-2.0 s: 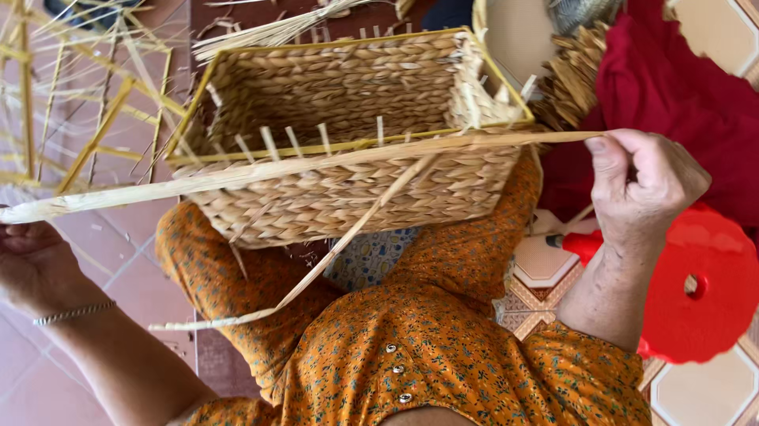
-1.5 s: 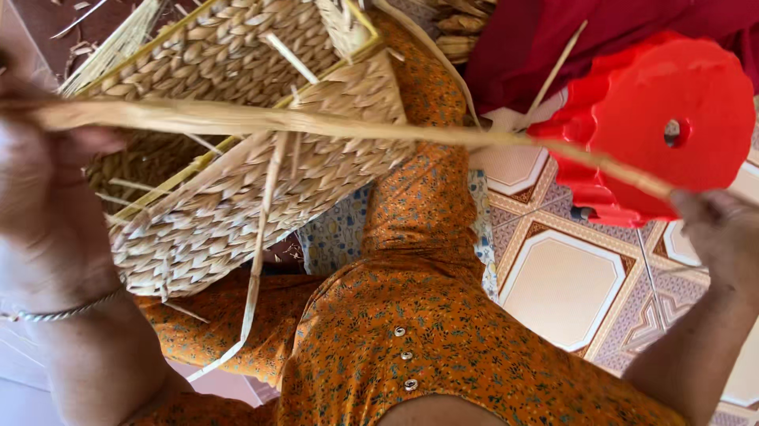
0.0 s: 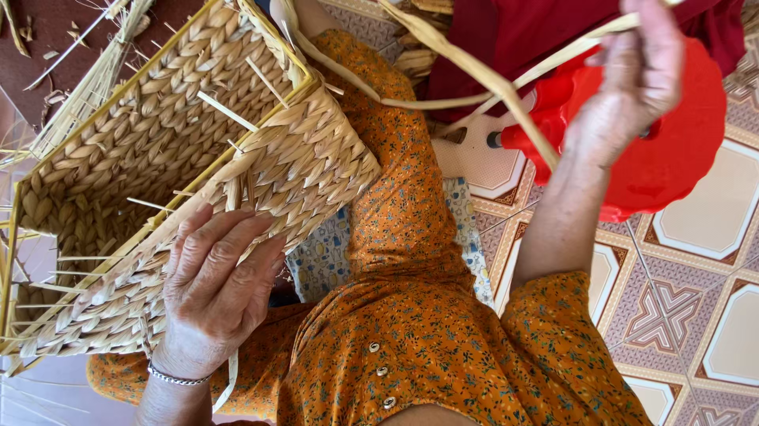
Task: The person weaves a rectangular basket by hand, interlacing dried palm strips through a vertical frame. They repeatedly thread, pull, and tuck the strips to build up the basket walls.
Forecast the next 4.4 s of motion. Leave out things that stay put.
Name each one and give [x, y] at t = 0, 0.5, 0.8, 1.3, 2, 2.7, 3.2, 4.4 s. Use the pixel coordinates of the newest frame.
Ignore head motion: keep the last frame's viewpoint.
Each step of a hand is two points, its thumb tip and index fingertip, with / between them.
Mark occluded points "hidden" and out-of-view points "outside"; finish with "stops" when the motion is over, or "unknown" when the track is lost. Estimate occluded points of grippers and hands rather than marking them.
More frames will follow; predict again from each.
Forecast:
rectangular woven basket: [190, 183] [148, 207] [155, 195] [208, 175] [208, 175] [195, 188] [201, 186] [206, 184]
long thick dried palm strip: [569, 51] outside outside [161, 402] [144, 335] [130, 298] [139, 311] [97, 297]
left hand: [279, 249]/[276, 235] [251, 280]/[240, 269] [251, 312]/[241, 304] outside/[109, 421] [228, 266]/[207, 260] [243, 217]/[217, 204] [266, 220]/[242, 195] [274, 238]/[243, 195]
right hand: [627, 34]/[648, 10] outside [745, 17]/[725, 15] [305, 250]/[279, 251] [272, 258]/[273, 257] [282, 181]/[283, 178] [267, 151]/[273, 150] [246, 173]/[247, 156]

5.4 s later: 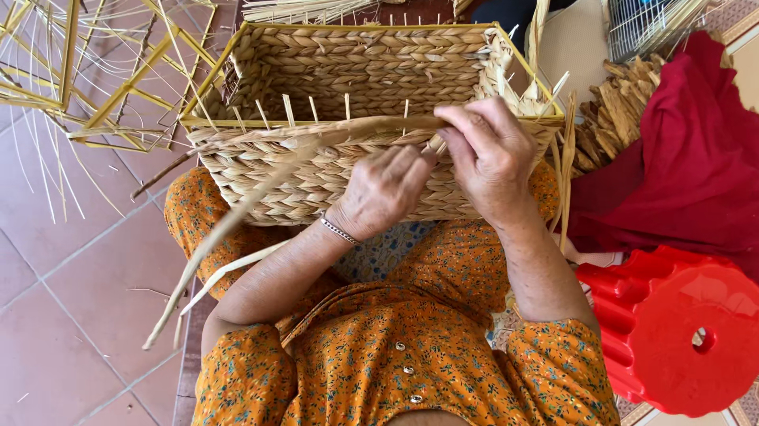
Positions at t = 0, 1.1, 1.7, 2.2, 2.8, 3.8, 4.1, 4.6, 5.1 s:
rectangular woven basket: [371, 122] [365, 131] [357, 126] [358, 130] [366, 134] [371, 128] [371, 131] [379, 132] [373, 122]
long thick dried palm strip: [279, 175] [258, 202] [254, 170] [241, 186] [322, 233] [326, 222] [344, 216] [231, 154] [460, 65]
pale bent dried palm strip: [291, 246] [342, 229] [276, 236] [276, 177] [251, 202] [248, 204] [276, 231] [296, 247] [296, 247]
left hand: [427, 168]/[428, 155] [361, 171]/[345, 168] [364, 184]/[361, 153] [391, 135]/[386, 87] [358, 158]/[372, 130] [357, 228]/[332, 191] [336, 235]/[342, 190] [274, 174]/[263, 148] [389, 184]/[402, 154]
right hand: [441, 125]/[446, 110] [429, 123]/[442, 130] [422, 160]/[417, 137] [423, 140]/[429, 130] [409, 153]/[410, 143] [409, 112]/[407, 116] [417, 138]/[404, 135] [400, 168]/[403, 159] [411, 172]/[405, 164]

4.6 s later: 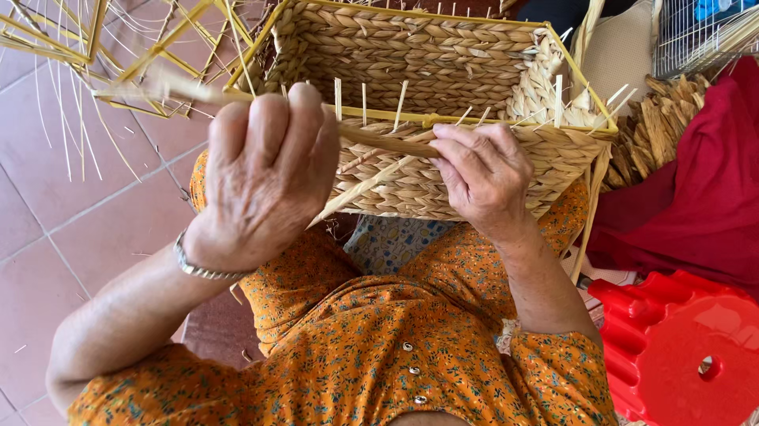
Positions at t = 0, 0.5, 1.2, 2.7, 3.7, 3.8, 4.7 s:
rectangular woven basket: [417, 112] [415, 101] [417, 99] [412, 103] [414, 99] [415, 92] [413, 75]
long thick dried palm strip: [273, 112] [508, 54] [578, 30] [479, 168] [325, 92] hidden hidden
left hand: [317, 136]/[312, 105] [420, 166]/[438, 137] [372, 68]/[387, 54] [406, 93]/[379, 97] [283, 30]/[280, 0] unknown
right hand: [430, 152]/[436, 143] [441, 158]/[438, 148] [451, 159]/[451, 160] [445, 152]/[456, 137] [523, 91]/[542, 67] [529, 88]/[569, 53] [464, 76]/[482, 55]

